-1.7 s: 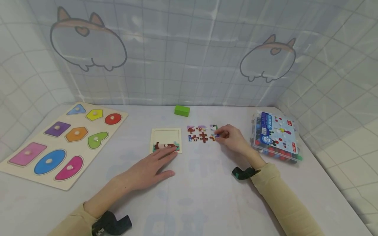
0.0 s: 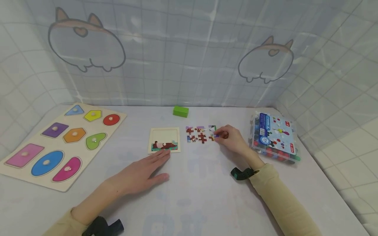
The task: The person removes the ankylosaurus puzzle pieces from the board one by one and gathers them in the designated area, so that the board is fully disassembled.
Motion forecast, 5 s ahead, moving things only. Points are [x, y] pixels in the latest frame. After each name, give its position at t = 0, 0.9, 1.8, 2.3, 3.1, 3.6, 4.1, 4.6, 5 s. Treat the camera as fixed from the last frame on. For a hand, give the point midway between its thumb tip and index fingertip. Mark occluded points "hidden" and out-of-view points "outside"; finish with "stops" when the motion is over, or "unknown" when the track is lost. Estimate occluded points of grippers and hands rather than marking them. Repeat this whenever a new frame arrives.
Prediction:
right hand: [211, 137] [211, 136] [201, 128] [163, 132] [152, 141] stops

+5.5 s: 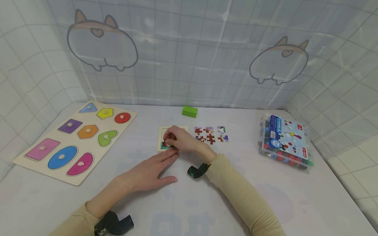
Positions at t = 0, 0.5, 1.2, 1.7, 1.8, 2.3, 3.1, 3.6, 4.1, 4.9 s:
green and brown corner puzzle piece: [164, 144] [164, 144] [165, 143] [164, 143] [164, 142] [173, 139] [203, 141] [205, 145] [202, 151] [202, 151]
right hand: [160, 141] [158, 141] [157, 141] [157, 141] [157, 140] [167, 134] [199, 136] [200, 142] [197, 146] [196, 147]

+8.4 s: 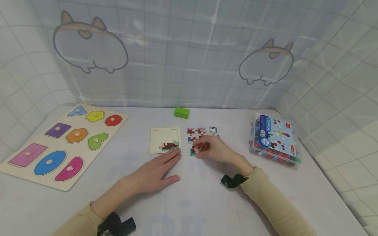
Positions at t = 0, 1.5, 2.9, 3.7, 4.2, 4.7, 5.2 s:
right hand: [189, 152] [180, 138] [159, 143] stops

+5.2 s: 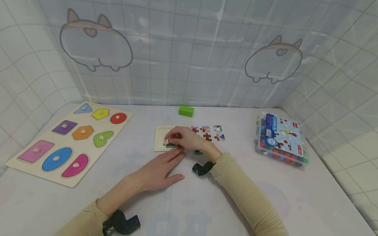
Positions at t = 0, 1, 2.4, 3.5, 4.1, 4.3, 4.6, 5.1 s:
brown and green edge puzzle piece: [169, 142] [171, 141] [211, 146] [210, 150] stops
right hand: [162, 141] [164, 138] [207, 143] [206, 149] stops

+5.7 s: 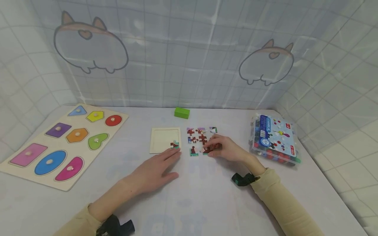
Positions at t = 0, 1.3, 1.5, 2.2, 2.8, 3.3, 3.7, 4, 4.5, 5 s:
right hand: [200, 152] [201, 152] [201, 152] [199, 140] [170, 138] [167, 145] stops

